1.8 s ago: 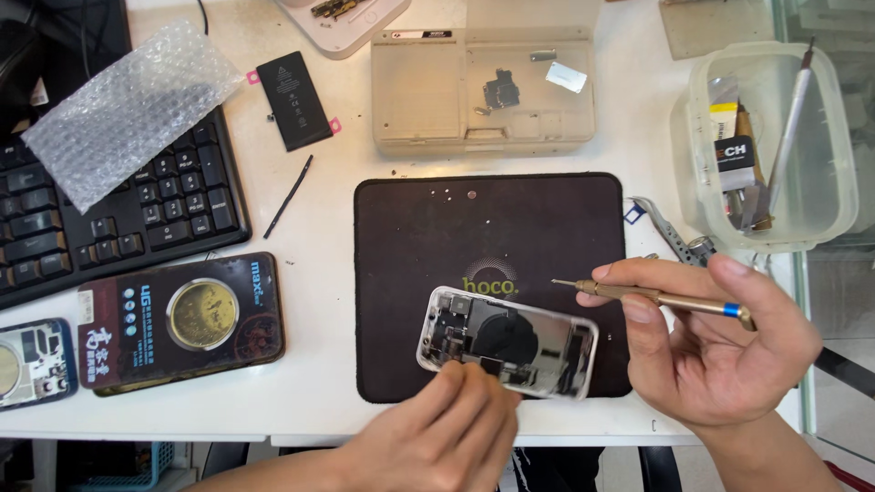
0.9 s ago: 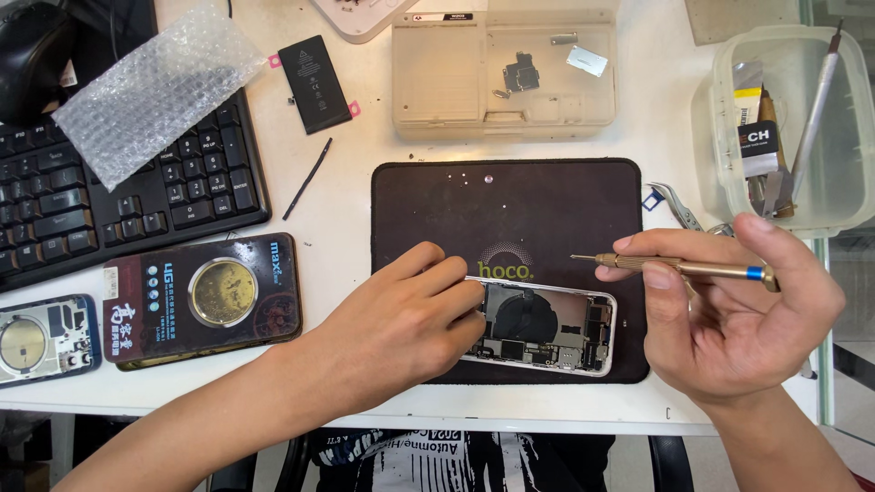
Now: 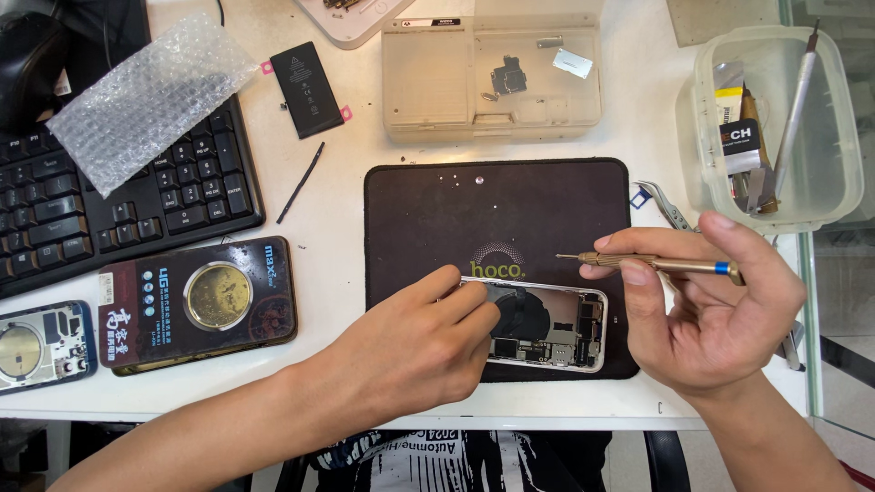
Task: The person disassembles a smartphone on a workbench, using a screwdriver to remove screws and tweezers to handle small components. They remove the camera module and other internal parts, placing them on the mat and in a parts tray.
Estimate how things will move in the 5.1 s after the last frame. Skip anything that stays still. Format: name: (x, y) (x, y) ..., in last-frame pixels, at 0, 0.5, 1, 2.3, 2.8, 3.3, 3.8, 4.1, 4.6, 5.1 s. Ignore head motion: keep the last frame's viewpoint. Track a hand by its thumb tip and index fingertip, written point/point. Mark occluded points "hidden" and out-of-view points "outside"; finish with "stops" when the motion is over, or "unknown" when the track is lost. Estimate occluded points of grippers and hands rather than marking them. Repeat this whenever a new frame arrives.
gold screwdriver with blue band: (655, 262) (652, 267) (650, 266) (646, 272) (645, 269) (648, 273) (646, 271) stops
left hand: (452, 342)/(440, 344) (436, 349)/(433, 345) (450, 338)/(437, 340) (448, 339)/(438, 338) (458, 340)/(450, 337) (465, 327)/(462, 306) (467, 325)/(477, 290) (440, 331)/(464, 303) (447, 331)/(460, 322) (450, 338)/(454, 331)
right hand: (635, 260)/(711, 216) (634, 264)/(707, 220) (632, 262)/(704, 218) (629, 268)/(700, 229) (628, 263)/(695, 220) (631, 269)/(703, 227) (630, 264)/(704, 225) (628, 268)/(704, 229) (627, 271)/(701, 233) (623, 268)/(692, 235)

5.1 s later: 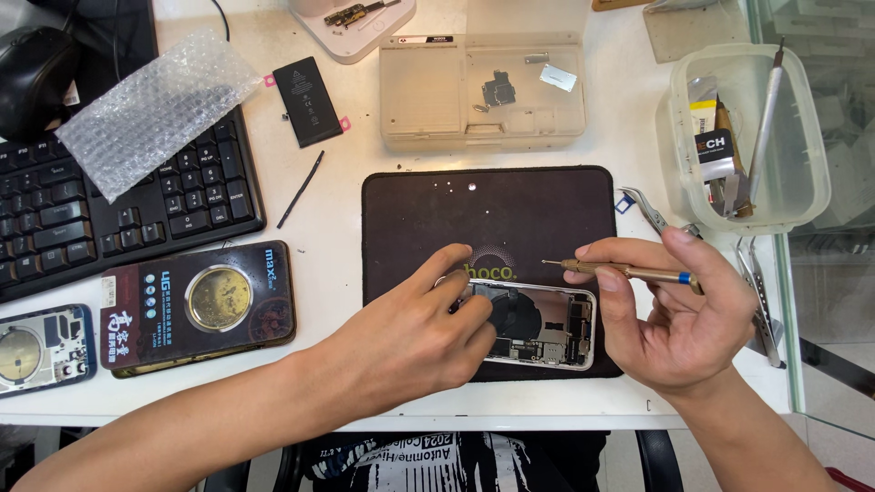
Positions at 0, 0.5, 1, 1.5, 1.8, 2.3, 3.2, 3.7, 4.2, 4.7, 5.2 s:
opened white smartphone chassis: (513, 325) (513, 324) (513, 323) (513, 323) (513, 323) (499, 317) (499, 313) (501, 314) (499, 315) (501, 314) (511, 314)
gold screwdriver with blue band: (626, 271) (628, 268) (586, 238) (669, 244) (633, 261) (493, 356) (481, 359) (493, 354) (494, 348) (514, 326) (504, 344)
left hand: (444, 336)/(448, 328) (465, 324)/(475, 299) (499, 269)/(493, 239) (534, 245)/(524, 241) (479, 315)/(487, 239) (435, 361)/(443, 260) (443, 365)/(437, 261) (443, 366)/(437, 265) (444, 367)/(436, 264) (445, 365)/(439, 264) (449, 371)/(451, 305)
right hand: (609, 264)/(671, 229) (615, 265)/(683, 222) (582, 233)/(605, 199) (652, 241)/(667, 233) (649, 285)/(654, 243) (469, 333)/(471, 310) (466, 325)/(468, 309) (476, 323)/(471, 303) (468, 322)/(465, 305) (482, 312)/(477, 297) (475, 326)/(472, 303)

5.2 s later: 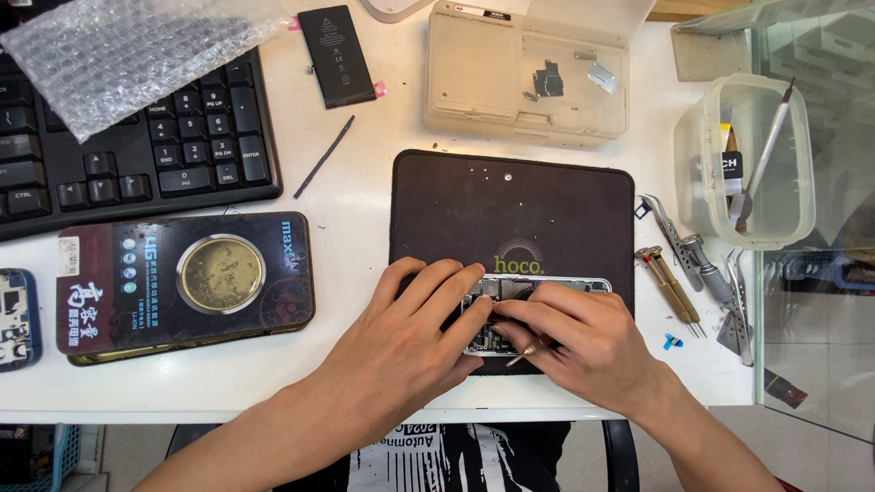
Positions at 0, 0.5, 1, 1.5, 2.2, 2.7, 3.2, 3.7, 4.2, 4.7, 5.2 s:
gold screwdriver with blue band: (536, 347) (595, 348) (536, 360) (538, 346) (595, 306) (662, 228) (631, 204) (650, 222) (613, 260) (617, 265) (615, 268)
left hand: (474, 374)/(483, 306) (475, 371)/(490, 300) (472, 374)/(480, 314) (472, 374)/(479, 312) (473, 372)/(479, 316) (489, 371)/(470, 325) (487, 333)/(473, 320) (514, 318)/(509, 294) (519, 306)/(514, 287) (519, 302)/(513, 290) (519, 300)/(504, 295)
right hand: (502, 328)/(504, 305) (571, 332)/(577, 302) (505, 329)/(506, 310) (508, 313)/(502, 296) (577, 330)/(579, 287) (648, 237)/(687, 166) (621, 206)/(680, 143) (638, 223)/(715, 157) (600, 266)/(666, 198) (603, 270)/(675, 205) (599, 271)/(672, 213)

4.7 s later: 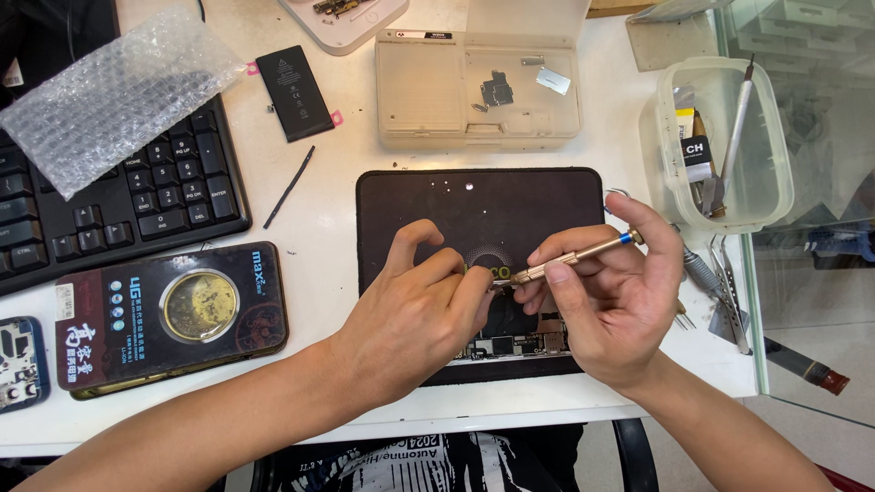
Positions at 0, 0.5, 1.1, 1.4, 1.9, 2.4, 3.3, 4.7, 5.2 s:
gold screwdriver with blue band: (569, 258) (566, 262) (560, 263) (560, 264) (592, 269) (516, 335) (482, 322) (463, 327) (456, 329)
left hand: (481, 304)/(474, 293) (480, 302)/(466, 299) (486, 302)/(467, 303) (484, 327)/(470, 294) (447, 326)/(475, 306) (442, 325)/(447, 320) (445, 328)/(444, 321) (441, 387)/(458, 346) (442, 388)/(457, 351)
right hand: (558, 265)/(614, 194) (555, 267)/(611, 202) (546, 269)/(600, 205) (548, 270)/(602, 207) (576, 270)/(645, 211) (501, 341)/(524, 307) (487, 333)/(481, 309) (484, 356)/(460, 340) (479, 351)/(455, 334)

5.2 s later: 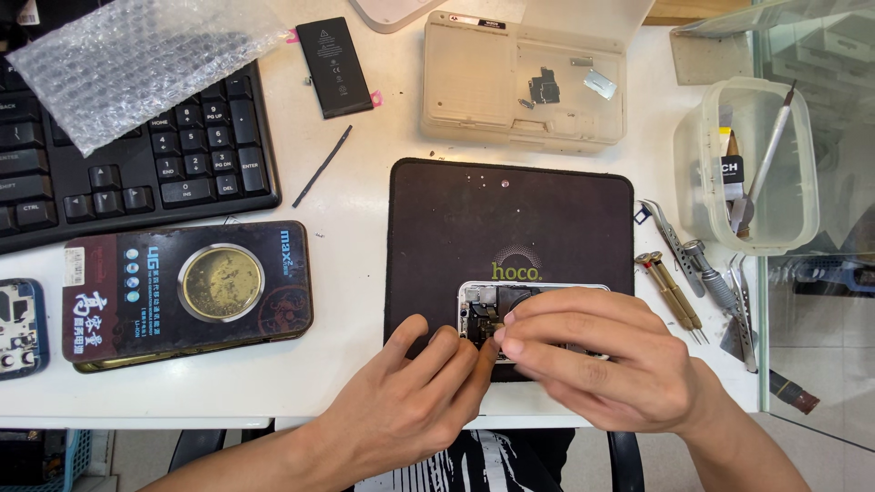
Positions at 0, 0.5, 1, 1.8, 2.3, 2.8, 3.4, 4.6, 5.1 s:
gold screwdriver with blue band: (506, 332) (512, 334) hidden hidden hidden hidden (501, 328) (518, 332) (532, 330)
right hand: (525, 357)/(510, 338) (524, 351)/(513, 331) (521, 359)/(479, 307) (537, 358)/(489, 319) (528, 358)/(487, 320) (522, 363)/(485, 315) (502, 350)/(493, 306) (517, 342)/(531, 312) (524, 334)/(549, 298)

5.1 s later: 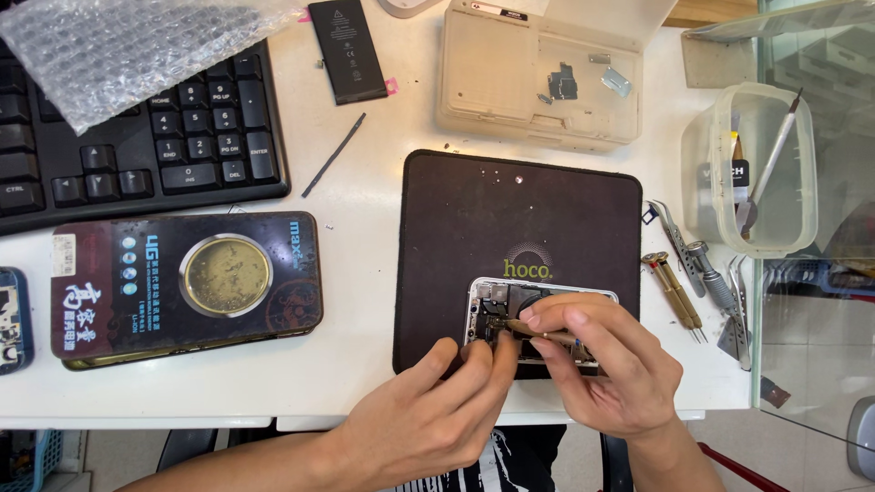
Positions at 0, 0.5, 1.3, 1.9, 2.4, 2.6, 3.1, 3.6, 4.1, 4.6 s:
gold screwdriver with blue band: (547, 333) (545, 333) (548, 339) (548, 343) (639, 358) (648, 341) (698, 318) (681, 272) (675, 272) (656, 369)
left hand: (481, 401)/(491, 346) (486, 392)/(493, 348) (501, 398)/(511, 356) (513, 386)/(516, 358) (466, 387)/(496, 339) (457, 380)/(499, 334) (443, 378)/(486, 327) (464, 375)/(498, 332) (474, 375)/(498, 337) (453, 367)/(490, 329)
right hand: (534, 336)/(570, 302) (530, 334)/(572, 304) (532, 342)/(566, 313) (530, 348)/(575, 318) (640, 363)/(753, 329) (653, 343)/(739, 295) (705, 313)/(796, 284) (685, 269)/(752, 233) (678, 274)/(739, 239) (637, 380)/(743, 347)

